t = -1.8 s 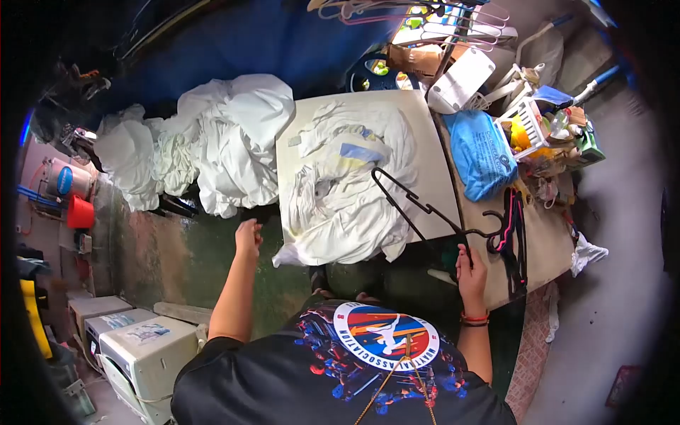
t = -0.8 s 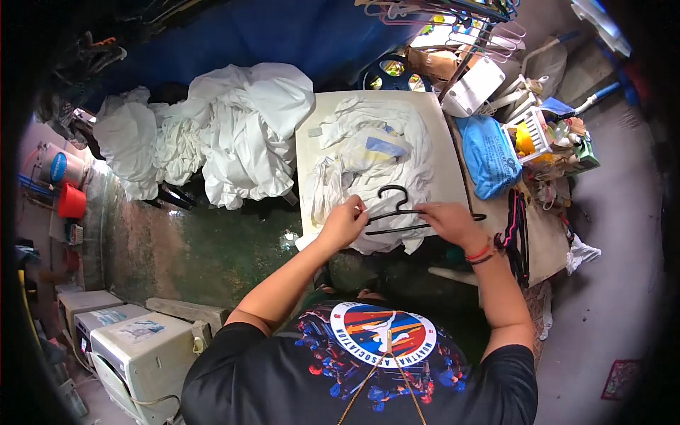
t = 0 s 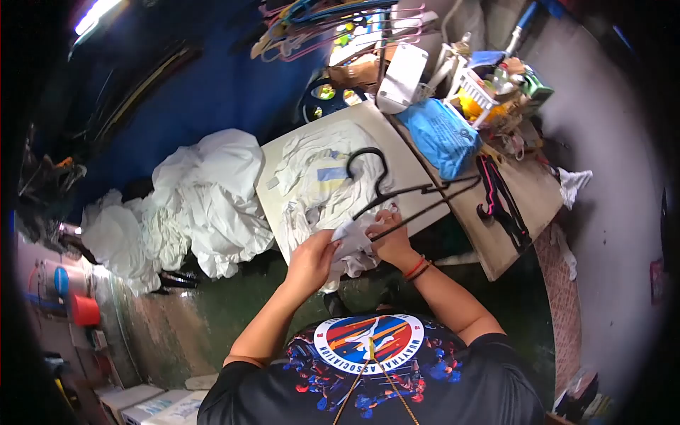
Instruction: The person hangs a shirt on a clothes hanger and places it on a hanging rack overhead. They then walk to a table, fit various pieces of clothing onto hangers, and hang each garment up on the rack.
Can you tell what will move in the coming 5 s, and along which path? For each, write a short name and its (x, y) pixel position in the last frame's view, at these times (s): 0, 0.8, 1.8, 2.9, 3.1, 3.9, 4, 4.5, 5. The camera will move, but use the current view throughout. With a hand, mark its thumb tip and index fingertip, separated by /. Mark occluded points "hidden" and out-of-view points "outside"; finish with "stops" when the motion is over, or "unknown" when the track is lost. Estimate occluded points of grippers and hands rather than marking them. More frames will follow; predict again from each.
thin black hanger: (402, 200) (375, 204) (302, 126) (470, 122) (457, 134) (450, 138) stops
plain white T-shirt: (354, 242) (384, 227) (321, 209) (462, 134) (440, 152) (456, 172) stops
thick black hanger: hidden hidden hidden hidden hidden (517, 189) (531, 183) (451, 169) (425, 164)
white garment with blue and yellow print: (329, 175) (329, 175) (329, 175) (329, 175) (329, 175) (330, 179) (328, 173) (336, 178) (344, 177)
left hand: (331, 243)/(330, 237) (295, 238)/(302, 227) (166, 202)/(165, 187) (417, 99)/(413, 82) (341, 149)/(331, 147) (284, 180)/(279, 180) (290, 195)/(283, 192) (331, 181)/(328, 186) (337, 170)/(333, 171)
right hand: (374, 236)/(371, 233) (473, 194)/(470, 191) (554, 201)/(570, 166) (502, 148)/(500, 147) (484, 152)/(482, 153) (523, 207)/(526, 207) (527, 201)/(528, 202) (469, 191)/(465, 198) (443, 187)/(438, 190)

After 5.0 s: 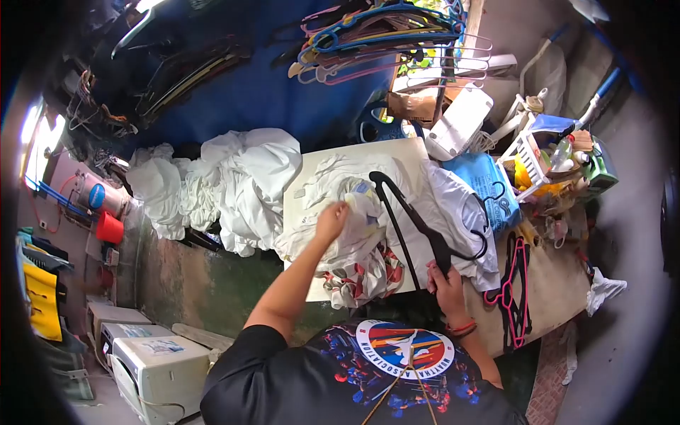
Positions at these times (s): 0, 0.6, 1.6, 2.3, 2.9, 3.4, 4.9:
thick black hanger: (425, 236) (389, 215) (527, 128) (512, 252) (449, 255) (486, 239) (499, 220)
white garment with blue and yellow print: (351, 218) (312, 188) (388, 225) (390, 226) (500, 141) (508, 165) (475, 261)
left hand: (347, 208)/(346, 207) (216, 137)/(243, 119) (280, 235)/(297, 226) (371, 184)/(406, 184) (485, 80)/(518, 83) (417, 91)/(444, 68) (431, 198)/(432, 194)
right hand: (433, 267)/(429, 267) (377, 246)/(385, 219) (503, 141)/(500, 132) (520, 307)/(518, 283) (470, 332)/(462, 294) (516, 263)/(530, 243) (499, 227)/(507, 231)

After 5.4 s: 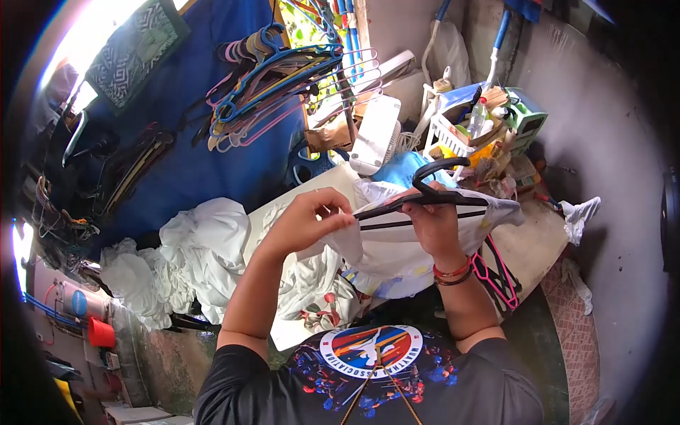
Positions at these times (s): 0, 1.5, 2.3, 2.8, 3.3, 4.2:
thick black hanger: (425, 204) (404, 182) (401, 141) (420, 204) stops
white garment with blue and yellow print: (398, 246) (404, 230) (392, 201) (385, 238) stops
pink hanger: (494, 271) (494, 271) (494, 271) (494, 271) (456, 258) (307, 220)
red floral shorts: (324, 310) (324, 310) (324, 310) (324, 310) (333, 297) (274, 258)
left hand: (349, 219)/(346, 216) (316, 206)/(314, 201) (319, 143)/(316, 129) (314, 269)/(310, 269) (337, 314)/(326, 299) (212, 292)/(215, 281)
right hand: (404, 207)/(420, 205) (496, 209)/(495, 196) (478, 194)/(477, 191) (467, 234)/(466, 229) (489, 282)/(491, 276) (446, 244)/(441, 253)

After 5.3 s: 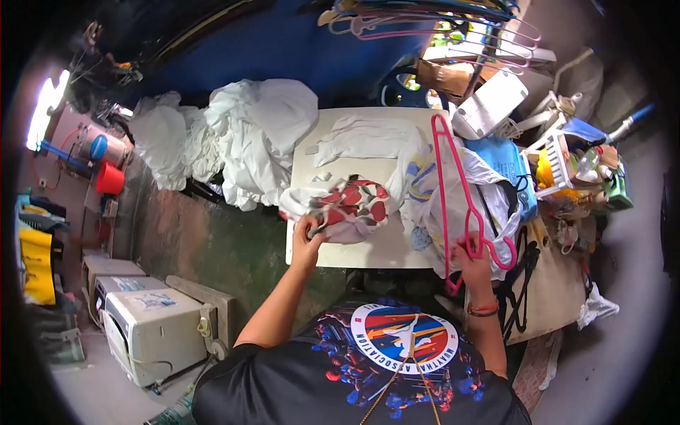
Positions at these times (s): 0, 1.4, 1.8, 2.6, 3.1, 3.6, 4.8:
pink hanger: (462, 207) (371, 208) (385, 200) (350, 188) (392, 219) (379, 224) (401, 72)
red floral shorts: (342, 207) (341, 256) (344, 249) (344, 243) (328, 244) (324, 247) (363, 205)
left hand: (323, 235)/(318, 230) (344, 249)/(337, 241) (324, 256)/(317, 252) (340, 237)/(337, 222) (298, 235)/(291, 218) (292, 234)/(287, 220) (237, 164)/(242, 121)
right hand: (455, 249)/(458, 245) (366, 244)/(364, 234) (376, 236)/(375, 225) (370, 225)/(369, 215) (436, 214)/(433, 208) (419, 211)/(416, 207) (458, 216)/(466, 198)

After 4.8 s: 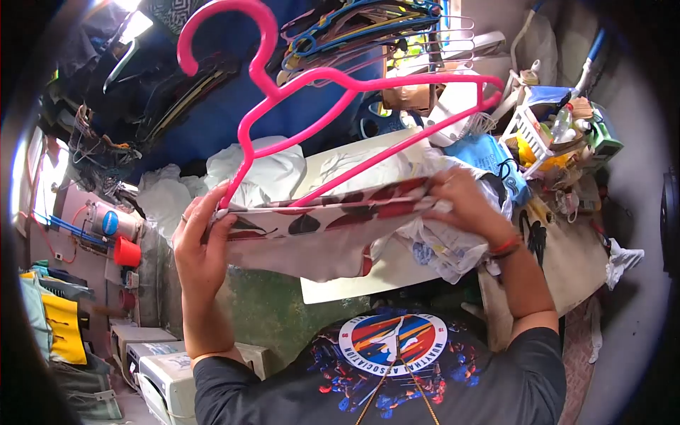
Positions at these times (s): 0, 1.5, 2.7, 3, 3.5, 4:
thin black hanger: hidden (517, 170) (486, 151) (449, 132) (150, 261) hidden
plain white T-shirt: (426, 215) (426, 215) (465, 207) (419, 211) (377, 216) (340, 220)
thick black hanger: (490, 194) (490, 194) (478, 174) (441, 171) (260, 242) (191, 335)
white garment with blue and yellow print: (452, 228) (452, 228) (449, 211) (410, 203) (249, 288) (249, 338)
pink hanger: (329, 117) (379, 235) (335, 263) (334, 266) (267, 282) (208, 383)
red floral shorts: (319, 228) (396, 261) (368, 262) (354, 265) (293, 302) (251, 385)
left hand: (226, 218)/(222, 187) (353, 229)/(345, 208) (295, 244)/(307, 243) (312, 243)/(314, 239) (270, 246)/(252, 234) (159, 363)/(161, 359)
right hand: (427, 219)/(431, 201) (437, 268)/(440, 258) (487, 142)/(487, 140) (470, 127)/(467, 114) (238, 245)/(217, 212) (359, 31)/(342, 13)

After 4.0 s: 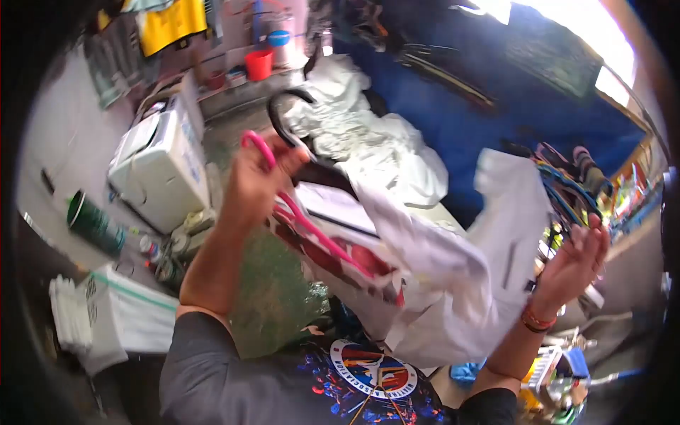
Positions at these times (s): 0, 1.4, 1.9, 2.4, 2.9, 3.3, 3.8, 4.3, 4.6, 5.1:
thin black hanger: hidden (211, 49) hidden hidden hidden hidden hidden outside outside outside
plain white T-shirt: (483, 271) (205, 93) (252, 63) hidden hidden hidden (214, 23) (186, 10) (173, 2) (187, 4)
thick black hanger: (324, 178) (202, 45) (246, 34) (219, 26) (220, 25) (204, 21) (197, 11) (190, 18) (186, 18) (182, 11)
white garment with blue and yellow print: (425, 255) (193, 63) (245, 73) (228, 37) (232, 35) (218, 32) (205, 18) (199, 24) (194, 23) (188, 19)
pink hanger: (303, 218) (174, 71) (178, 80) (215, 47) (221, 40) (202, 35) (194, 21) (191, 26) (188, 27) (181, 21)
red floral shorts: (335, 266) (159, 110) (191, 84) (213, 52) (226, 44) (211, 38) (205, 27) (199, 29) (192, 28) (188, 25)
left hand: (303, 153)/(301, 153) (180, 56)/(177, 57) (173, 69)/(175, 70) (220, 37)/(220, 33) (221, 34)/(222, 34) (199, 28)/(198, 28) (193, 13)/(190, 14) (187, 20)/(185, 21) (183, 22)/(181, 22) (179, 13)/(176, 15)
right hand: (596, 237)/(601, 225) (210, 25)/(213, 21) (249, 18)/(250, 16) (224, 28)/(223, 27) (230, 30)/(229, 28) (224, 33)/(220, 34) (211, 18)/(209, 17) outside outside outside

